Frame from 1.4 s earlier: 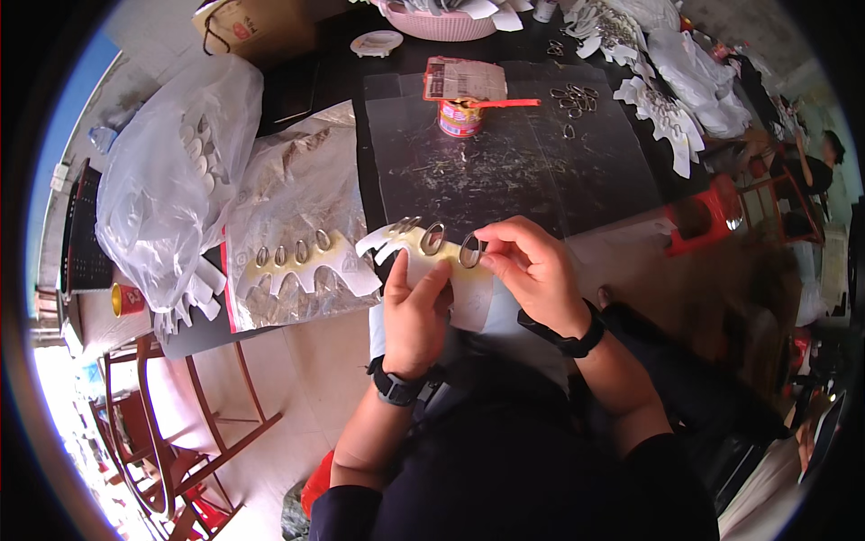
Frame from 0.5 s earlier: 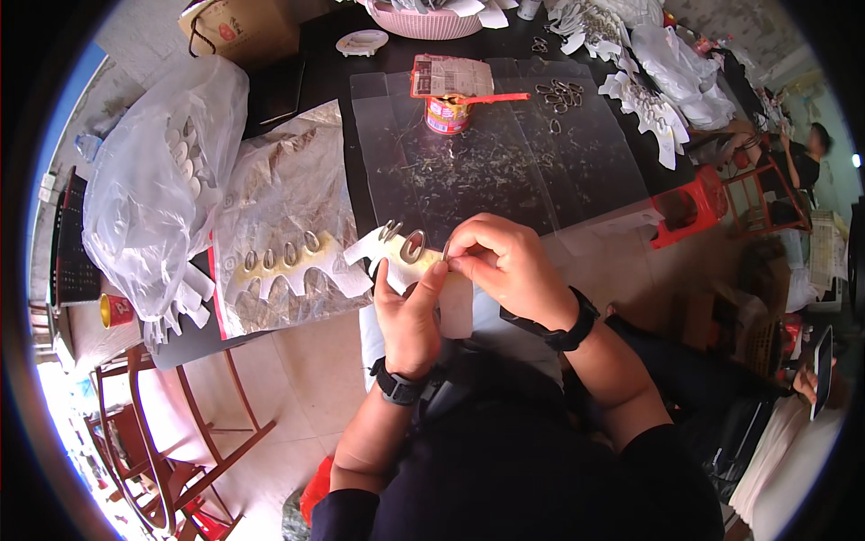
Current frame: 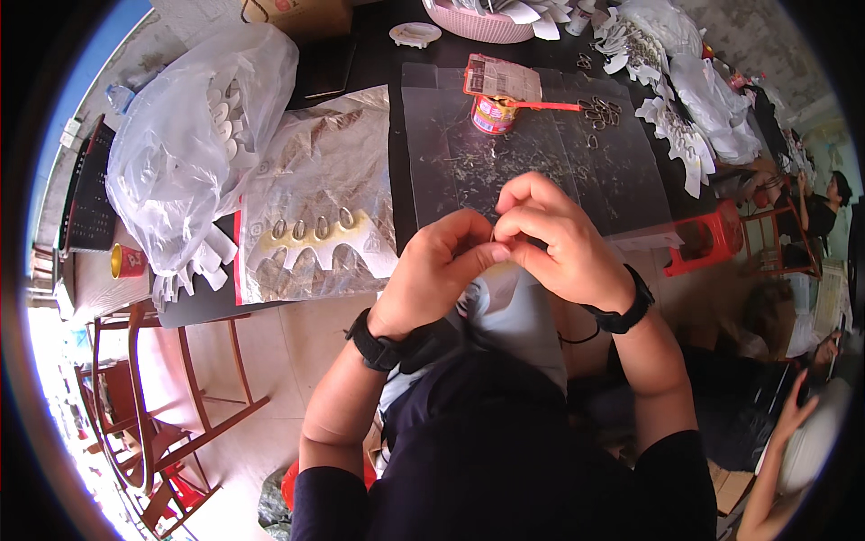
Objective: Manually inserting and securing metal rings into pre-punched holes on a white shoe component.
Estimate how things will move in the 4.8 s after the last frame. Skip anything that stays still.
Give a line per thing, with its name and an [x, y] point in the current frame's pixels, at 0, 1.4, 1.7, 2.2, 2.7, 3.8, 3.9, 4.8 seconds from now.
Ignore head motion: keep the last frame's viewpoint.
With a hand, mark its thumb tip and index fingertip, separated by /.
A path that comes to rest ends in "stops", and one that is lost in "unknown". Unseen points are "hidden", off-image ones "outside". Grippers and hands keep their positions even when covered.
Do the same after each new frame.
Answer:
white shoe component with metal rings: [492, 281] [476, 277] [473, 266] [475, 272] [474, 279] [475, 285] [474, 284] [437, 240]
left hand: [502, 252]/[492, 252] [468, 268]/[462, 264] [470, 259]/[464, 255] [468, 263]/[455, 261] [469, 268]/[455, 266] [471, 274]/[464, 271] [470, 275]/[465, 270] [430, 256]/[415, 234]
right hand: [507, 244]/[512, 241] [509, 271]/[512, 259] [488, 261]/[495, 252] [496, 267]/[502, 248] [492, 271]/[494, 262] [494, 264]/[499, 256] [494, 262]/[498, 256] [492, 252]/[513, 236]

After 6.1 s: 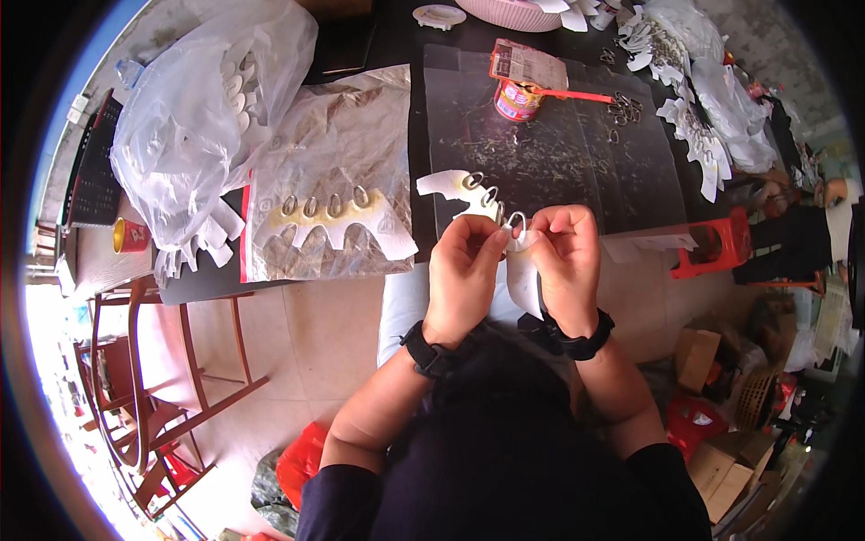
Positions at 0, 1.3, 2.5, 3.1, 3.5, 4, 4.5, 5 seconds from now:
white shoe component with metal rings: [492, 220] [500, 226] [527, 277] [523, 272] [520, 271] [512, 279] [515, 285] [514, 272]
left hand: [501, 235]/[500, 233] [518, 262]/[510, 261] [509, 271]/[514, 267] [514, 269]/[510, 267] [512, 266]/[509, 263] [522, 288]/[520, 272] [530, 301]/[524, 274] [532, 290]/[523, 267]
right hand: [528, 234]/[551, 225] [551, 263]/[577, 249] [548, 265]/[566, 259] [553, 262]/[563, 243] [552, 256]/[554, 231] [555, 252]/[560, 231] [555, 259]/[562, 240] [546, 274]/[539, 267]

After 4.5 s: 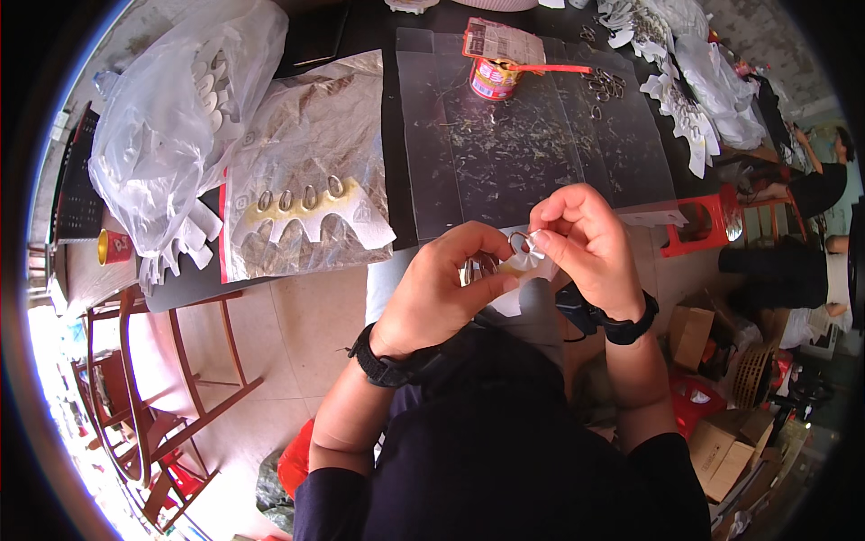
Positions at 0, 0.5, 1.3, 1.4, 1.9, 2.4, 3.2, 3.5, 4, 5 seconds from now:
white shoe component with metal rings: [497, 268] [496, 255] [501, 273] [501, 272] [522, 279] [518, 290] [513, 285] [510, 278] [510, 239] [499, 262]
left hand: [514, 284]/[507, 256] [515, 272]/[505, 249] [497, 225]/[510, 246] [500, 225]/[511, 245] [518, 254]/[523, 255] [514, 243]/[527, 255] [504, 228]/[523, 246] [518, 241]/[520, 246] [502, 226]/[491, 234] [496, 251]/[484, 257]
right hand: [538, 239]/[545, 218] [530, 255]/[521, 247] [524, 244]/[518, 236] [523, 247]/[519, 240] [535, 249]/[533, 244] [530, 262]/[528, 258] [539, 259]/[525, 255] [526, 271]/[515, 256] [539, 280]/[540, 255] [508, 236]/[517, 219]

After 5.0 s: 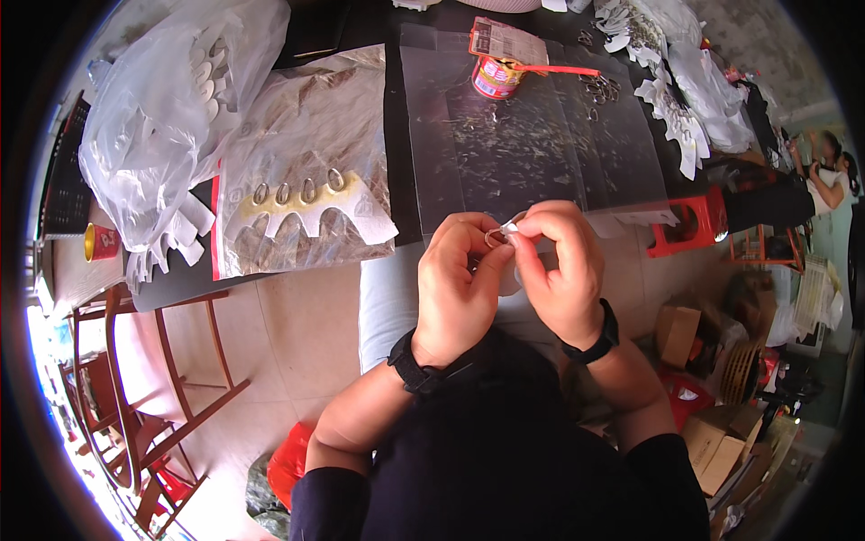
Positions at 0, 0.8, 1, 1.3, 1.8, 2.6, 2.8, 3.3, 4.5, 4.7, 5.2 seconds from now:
white shoe component with metal rings: [506, 257] [497, 260] [498, 261] [503, 267] [502, 265] [496, 275] [490, 276] [496, 295] [511, 297] [506, 312] [512, 253]
left hand: [502, 247]/[490, 252] [504, 259]/[485, 264] [509, 261]/[487, 268] [508, 265]/[486, 270] [508, 267]/[487, 274] [498, 274]/[482, 279] [486, 275]/[471, 276] [495, 298]/[483, 289] [507, 289]/[505, 280] [515, 287]/[508, 260] [485, 239]/[489, 229]
right hand: [515, 232]/[526, 214] [511, 244]/[510, 197] [514, 248]/[508, 200] [521, 243]/[517, 205] [517, 241]/[522, 213] [517, 249]/[512, 239] [505, 258]/[503, 249] [514, 275]/[498, 278] [525, 259]/[521, 263] [521, 264]/[514, 262] [527, 282]/[544, 204]

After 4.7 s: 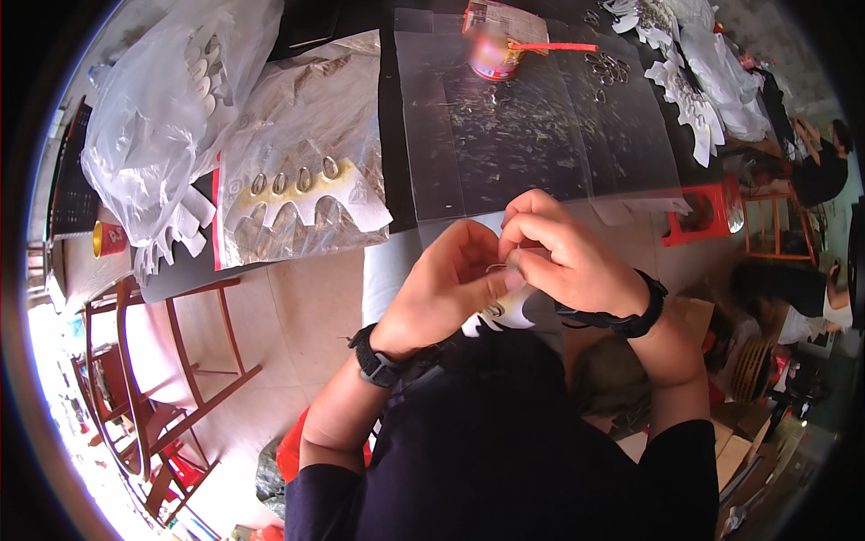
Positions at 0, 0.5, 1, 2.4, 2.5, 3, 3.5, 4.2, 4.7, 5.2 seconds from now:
white shoe component with metal rings: [501, 303] [509, 241] [499, 180] [476, 176] [477, 176] [480, 178] stops
left hand: [512, 277]/[505, 248] [479, 226]/[483, 215] [469, 208]/[464, 175] [461, 185]/[458, 185] [461, 186]/[458, 185] [458, 188]/[450, 184] [459, 187]/[447, 178] [460, 191]/[446, 181] [459, 191]/[453, 180] [462, 193]/[465, 177]
right hand: [518, 253]/[511, 251] [525, 272]/[544, 189] [525, 161]/[503, 125] [490, 182]/[495, 170] [491, 181]/[495, 170] [491, 182]/[493, 171] [493, 181]/[481, 180] stops

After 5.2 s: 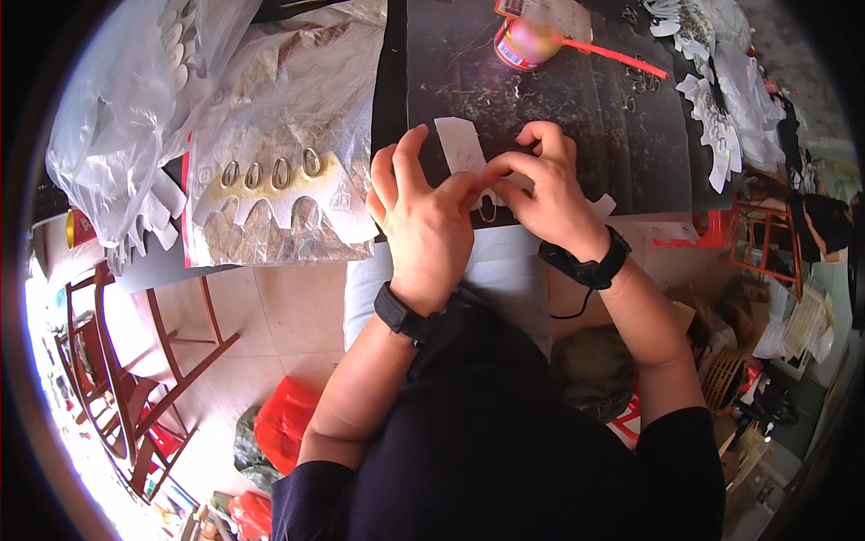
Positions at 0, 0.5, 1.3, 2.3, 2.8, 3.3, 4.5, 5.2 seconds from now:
white shoe component with metal rings: [492, 187] [495, 185] [495, 181] [508, 204] [489, 186] [515, 217] [437, 222] [419, 220]
left hand: [465, 196]/[472, 180] [467, 194]/[471, 183] [468, 193]/[466, 173] [487, 202]/[490, 188] [462, 195]/[464, 170] [497, 234]/[492, 225] [489, 242]/[477, 202] [464, 224]/[436, 188]
right hand: [498, 186]/[490, 179] [504, 178]/[497, 169] [488, 180]/[496, 157] [513, 199]/[515, 175] [507, 213]/[492, 159] [522, 199]/[524, 160] [514, 243]/[511, 208] [492, 219]/[496, 201]

